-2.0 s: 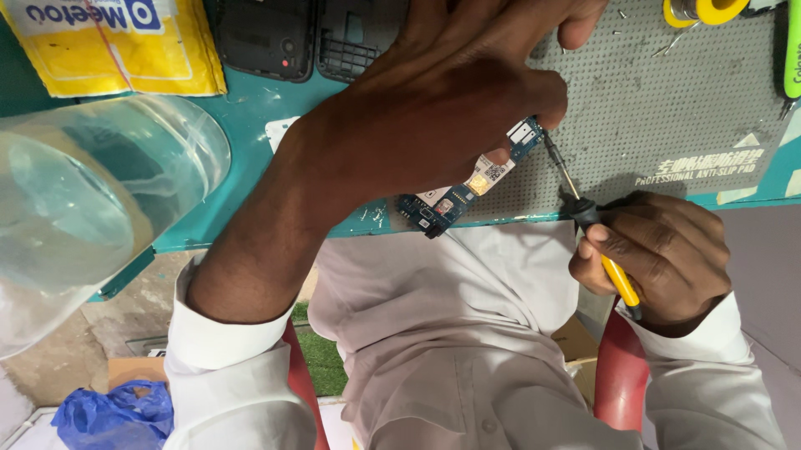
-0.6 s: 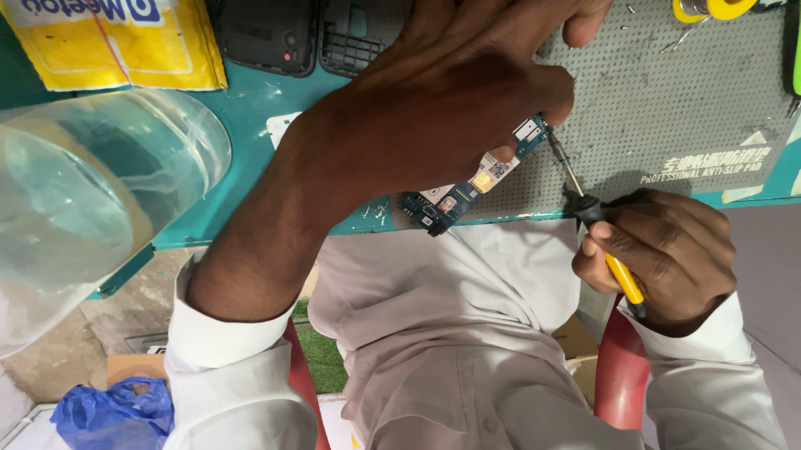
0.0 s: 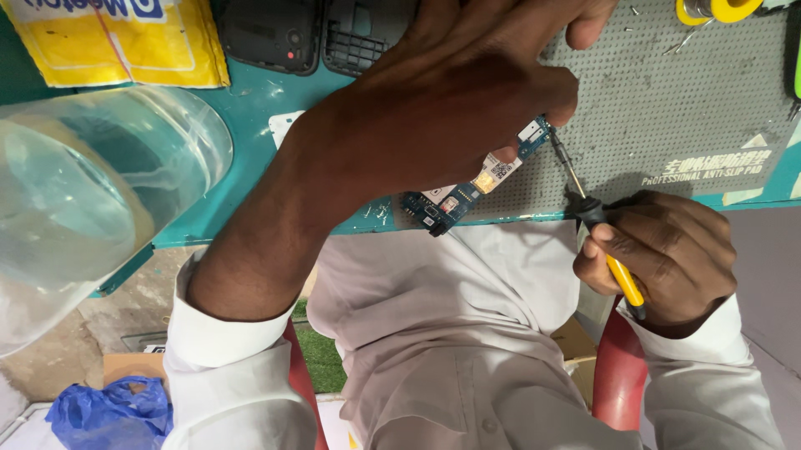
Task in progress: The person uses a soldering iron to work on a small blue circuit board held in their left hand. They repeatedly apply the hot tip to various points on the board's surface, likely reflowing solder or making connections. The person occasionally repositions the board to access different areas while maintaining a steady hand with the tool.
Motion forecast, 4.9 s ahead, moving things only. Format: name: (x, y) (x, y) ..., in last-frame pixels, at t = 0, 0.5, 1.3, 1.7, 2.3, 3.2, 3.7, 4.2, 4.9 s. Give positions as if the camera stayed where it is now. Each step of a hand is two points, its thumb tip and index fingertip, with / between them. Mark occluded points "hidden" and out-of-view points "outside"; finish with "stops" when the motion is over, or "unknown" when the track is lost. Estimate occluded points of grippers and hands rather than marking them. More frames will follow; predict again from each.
left hand: (497, 142)/(525, 126) (500, 140)/(523, 124) (505, 146)/(522, 127) (497, 149)/(522, 129) (496, 159)/(505, 136) (500, 142)/(500, 113) (506, 104)/(529, 82) (490, 138)/(497, 121) (499, 164)/(525, 129)

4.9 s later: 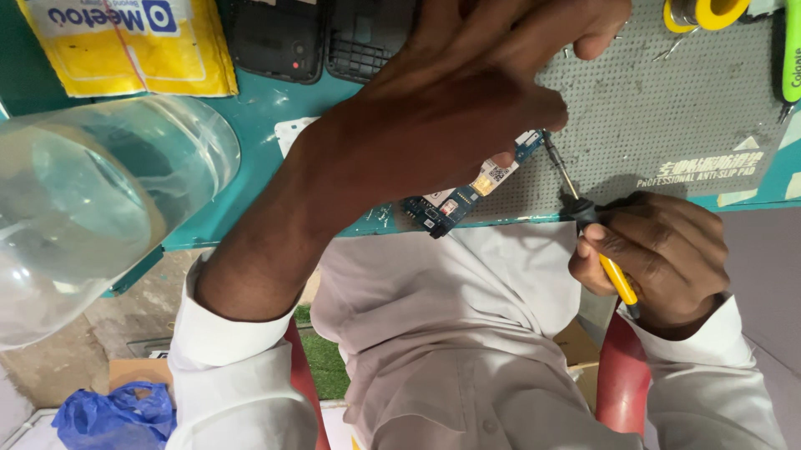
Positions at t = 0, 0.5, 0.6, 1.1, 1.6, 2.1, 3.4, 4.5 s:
left hand: (495, 165)/(519, 131) (500, 159)/(513, 133) (495, 157)/(504, 135) (487, 158)/(513, 137) (467, 140)/(497, 127) (496, 140)/(515, 128) (489, 144)/(513, 126) (502, 142)/(507, 131)

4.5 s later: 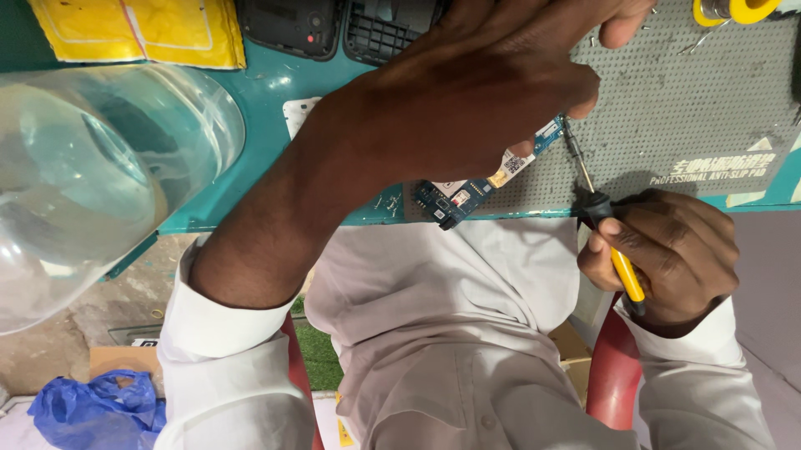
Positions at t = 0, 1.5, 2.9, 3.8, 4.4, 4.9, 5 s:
yellow-handled soldering iron: (603, 220) (599, 222) (614, 221) (623, 261) (613, 211) stops
small blue circuit board: (493, 170) (490, 172) (494, 123) (494, 123) (502, 112) (477, 123) (478, 138)
left hand: (518, 130)/(526, 118) (534, 131)/(531, 121) (547, 395)/(540, 380) outside (545, 170)/(633, 174) (527, 124)/(584, 86) (526, 135)/(576, 101)
right hand: (595, 225)/(609, 220) (593, 225)/(605, 222) (612, 214)/(632, 231) (610, 238)/(627, 252) (608, 205)/(626, 215) (617, 201)/(629, 208) (614, 205)/(628, 212)

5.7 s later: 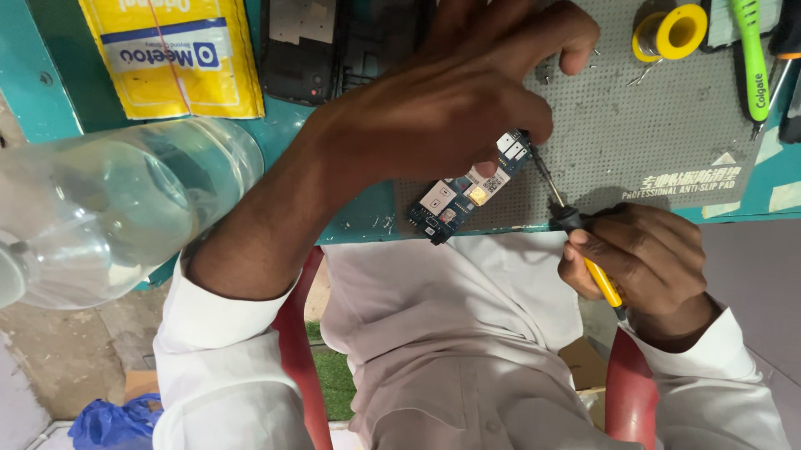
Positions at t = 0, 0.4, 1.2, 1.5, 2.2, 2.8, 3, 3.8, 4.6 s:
yellow-handled soldering iron: (576, 233) (575, 231) (574, 233) (574, 232) (573, 232) (576, 238) (571, 240) (586, 252) (581, 246)
small blue circuit board: (472, 188) (475, 186) (477, 188) (476, 187) (471, 185) (471, 179) (467, 178) (471, 162) (464, 173)
right hand: (571, 234)/(586, 233) (569, 234)/(580, 231) (569, 239)/(579, 231) (571, 238)/(580, 231) (572, 236)/(581, 234) (575, 242)/(586, 241) (573, 239)/(580, 247) (577, 243)/(593, 253) (579, 243)/(588, 253)

